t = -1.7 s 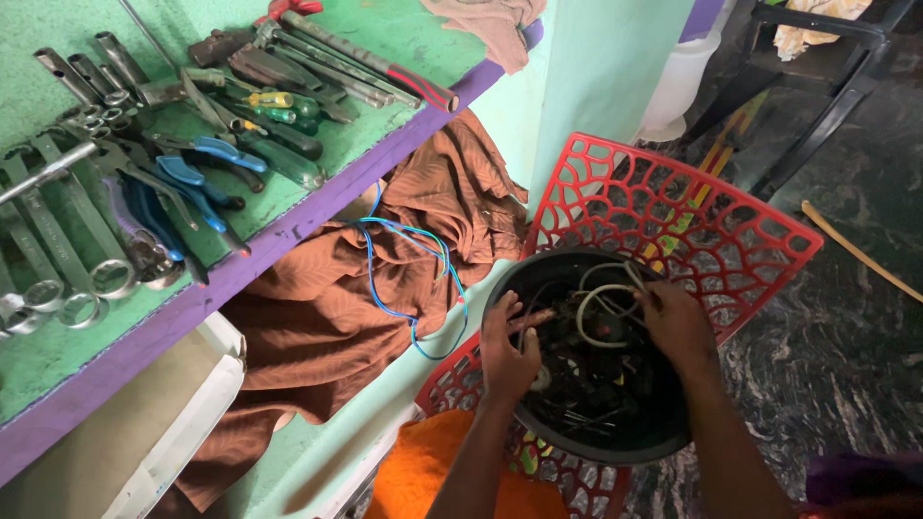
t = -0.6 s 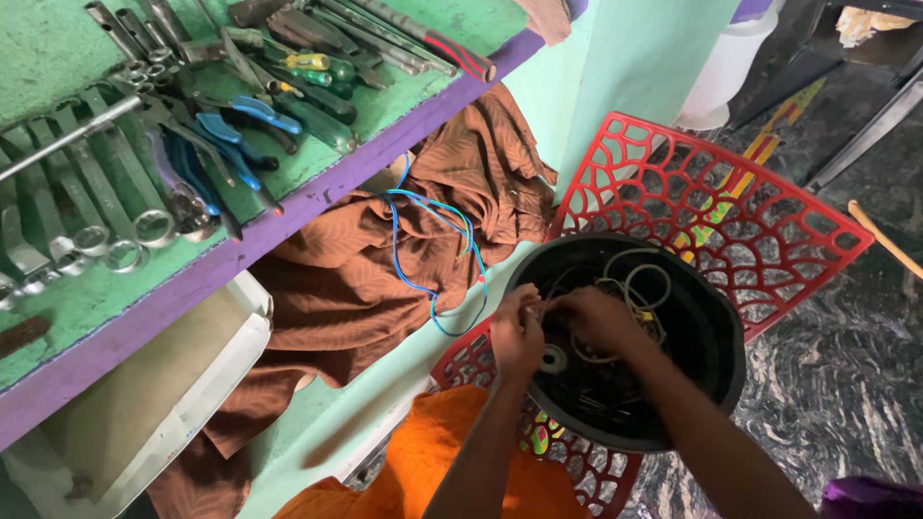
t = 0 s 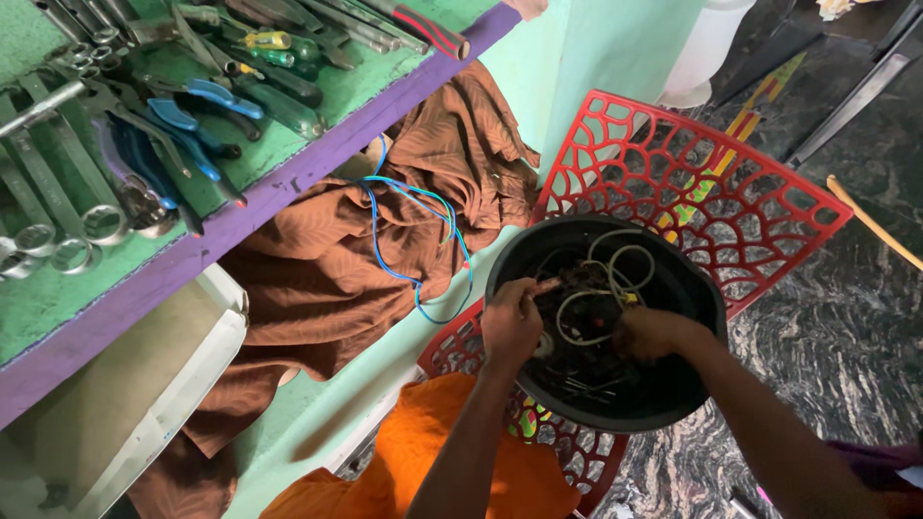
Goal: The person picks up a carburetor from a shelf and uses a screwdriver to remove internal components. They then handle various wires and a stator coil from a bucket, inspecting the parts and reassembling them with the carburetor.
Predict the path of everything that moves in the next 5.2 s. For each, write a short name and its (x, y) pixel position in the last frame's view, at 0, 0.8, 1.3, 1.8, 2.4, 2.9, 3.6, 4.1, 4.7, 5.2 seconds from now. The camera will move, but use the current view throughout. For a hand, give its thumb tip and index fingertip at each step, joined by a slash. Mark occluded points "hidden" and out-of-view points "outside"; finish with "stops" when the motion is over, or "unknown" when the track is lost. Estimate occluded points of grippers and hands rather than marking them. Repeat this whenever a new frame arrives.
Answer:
dirty silver carburetor with flange: hidden hidden hidden hidden hidden (585, 296) (583, 293) (577, 290) (564, 281) (471, 329)
stator coil with pale cable: (594, 323) (600, 314) (644, 274) (577, 300) (577, 320) (566, 338) (553, 328) stops
left hand: (525, 296)/(531, 282) (531, 294)/(533, 283) (531, 296)/(535, 285) (541, 304)/(543, 288) (532, 298)/(535, 290) (549, 300)/(541, 291) (545, 301)/(541, 293) (543, 302)/(539, 294) (519, 283)/(513, 261) (428, 279)/(487, 277)
right hand: (630, 355)/(622, 356) (603, 329)/(603, 281) (637, 292)/(648, 254) (568, 318)/(583, 287) (603, 269)/(610, 256) (546, 356)/(538, 326) (582, 304)/(596, 276) (580, 306)/(593, 278) (579, 306)/(584, 267) (514, 339)/(508, 333)

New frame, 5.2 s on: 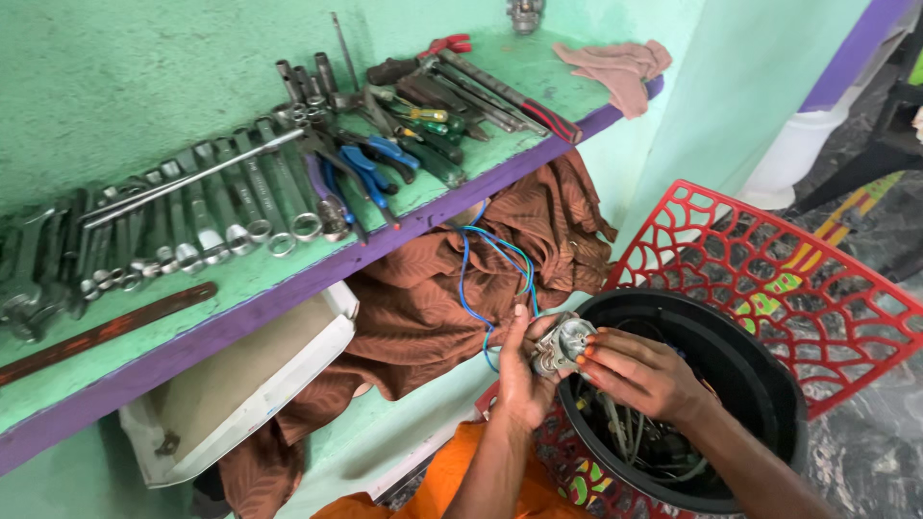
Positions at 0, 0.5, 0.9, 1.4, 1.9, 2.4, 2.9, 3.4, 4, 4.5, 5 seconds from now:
dirty silver carburetor with flange: (562, 346) (527, 366) (527, 372) (528, 347) (608, 149) outside (543, 22) (546, 28) (542, 25) stops
left hand: (517, 309)/(567, 317) (463, 336)/(498, 327) (492, 394)/(496, 329) (474, 340)/(505, 307) (543, 191)/(526, 161) (594, 118)/(544, 76) (584, 158)/(543, 82) (581, 158)/(546, 85) (581, 165)/(550, 92) stops
right hand: (588, 373)/(586, 364) (560, 391)/(573, 332) (551, 388)/(548, 330) (544, 375)/(552, 320) (613, 182)/(631, 110) (566, 6)/outside (540, 30)/outside (541, 22)/(543, 3) (537, 25)/(542, 1) (532, 29)/(553, 8) (533, 37)/outside

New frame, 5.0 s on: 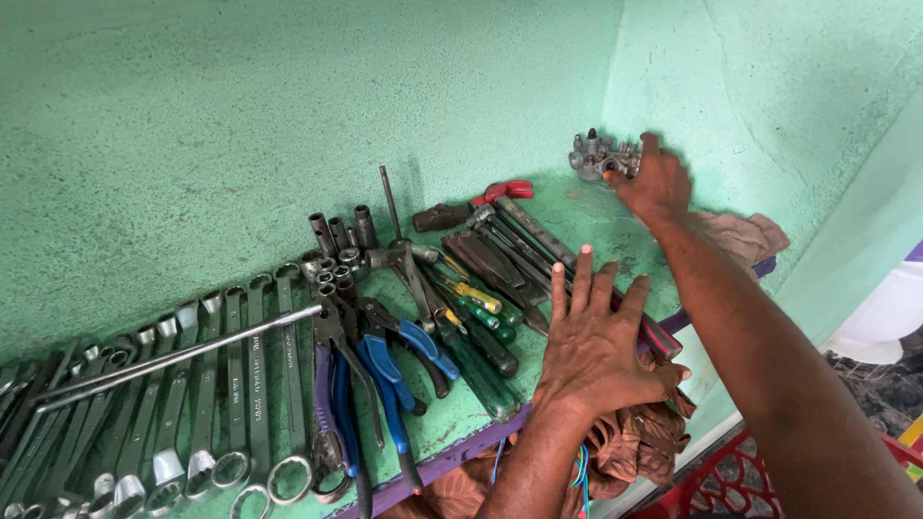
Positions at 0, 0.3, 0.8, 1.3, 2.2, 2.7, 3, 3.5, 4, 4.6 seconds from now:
dirty silver carburetor with flange: (623, 161) (623, 163) (615, 173) (594, 188) (576, 194) (576, 194) (576, 194) (576, 194) (576, 194) (569, 183)
small grey carburetor: (587, 156) (587, 156) (587, 156) (587, 156) (587, 156) (594, 152) (600, 160) (602, 159) (604, 152) (607, 147)
right hand: (609, 180)/(644, 144) (611, 179)/(647, 144) (628, 150)/(649, 134) (594, 209)/(606, 162) (606, 154)/(600, 139) (595, 170)/(598, 142) (601, 153)/(625, 146) (594, 181)/(616, 159) (598, 181)/(613, 149) (562, 211)/(564, 163)

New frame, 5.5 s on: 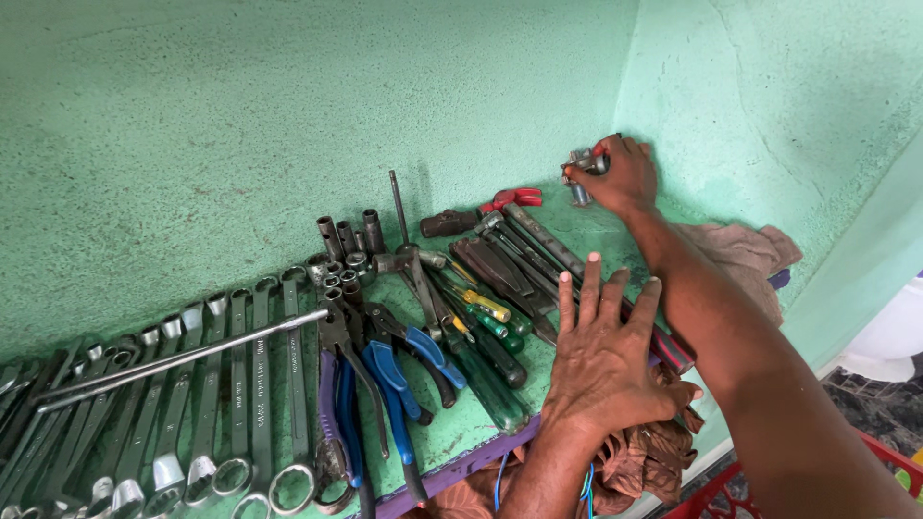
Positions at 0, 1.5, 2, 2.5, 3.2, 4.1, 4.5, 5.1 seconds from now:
left hand: (690, 404)/(648, 280) (699, 377)/(665, 305) outside outside outside outside outside outside
right hand: (569, 173)/(602, 156) (738, 298)/(749, 280) outside outside outside outside outside outside

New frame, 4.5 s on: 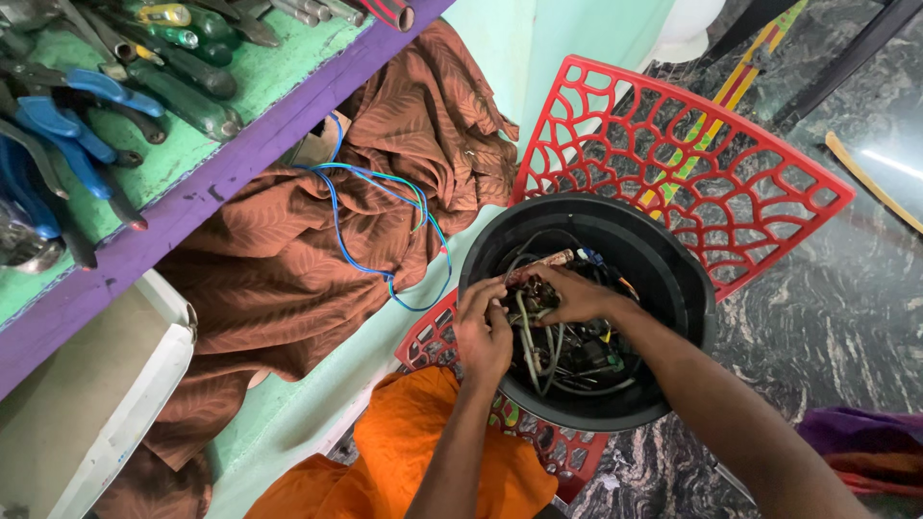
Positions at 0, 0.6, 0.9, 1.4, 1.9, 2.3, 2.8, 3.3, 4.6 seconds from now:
stator coil with pale cable: (535, 298) (613, 237) (625, 222) (642, 214) (585, 253) (525, 307) (472, 296) (494, 313) (466, 317)
left hand: (492, 301)/(503, 286) (510, 299)/(512, 288) (545, 317)/(533, 296) (563, 365)/(555, 336) (552, 298)/(526, 252) (509, 282)/(522, 263) (440, 274)/(464, 244) (455, 292)/(491, 251) (443, 299)/(454, 276)
right hand: (536, 327)/(517, 276) (598, 259)/(593, 214) (617, 227)/(622, 194) (635, 212)/(648, 178) (569, 275)/(574, 221) (526, 336)/(527, 290) (618, 332)/(616, 280) (539, 297)/(533, 269) (546, 327)/(559, 332)

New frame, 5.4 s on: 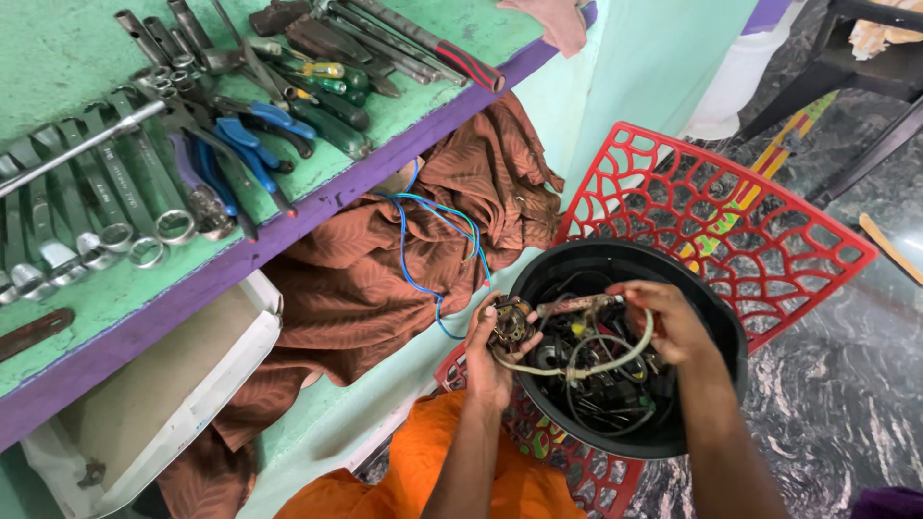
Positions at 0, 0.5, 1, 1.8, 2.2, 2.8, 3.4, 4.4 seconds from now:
stator coil with pale cable: (511, 321) (513, 330) (508, 330) (497, 381) (475, 377) (468, 395) (476, 420) (475, 435)
left hand: (487, 310)/(496, 293) (483, 315)/(509, 301) (469, 317)/(494, 289) (465, 331)/(495, 342) (429, 338)/(474, 349) (422, 342)/(469, 357) (436, 364)/(481, 381) (429, 378)/(456, 383)
right hand: (629, 294)/(612, 290) (669, 264)/(641, 254) (576, 349)/(577, 318) (526, 388)/(528, 356) (530, 443)/(531, 379) (530, 438)/(525, 423) (519, 439)/(536, 392) (510, 473)/(484, 393)

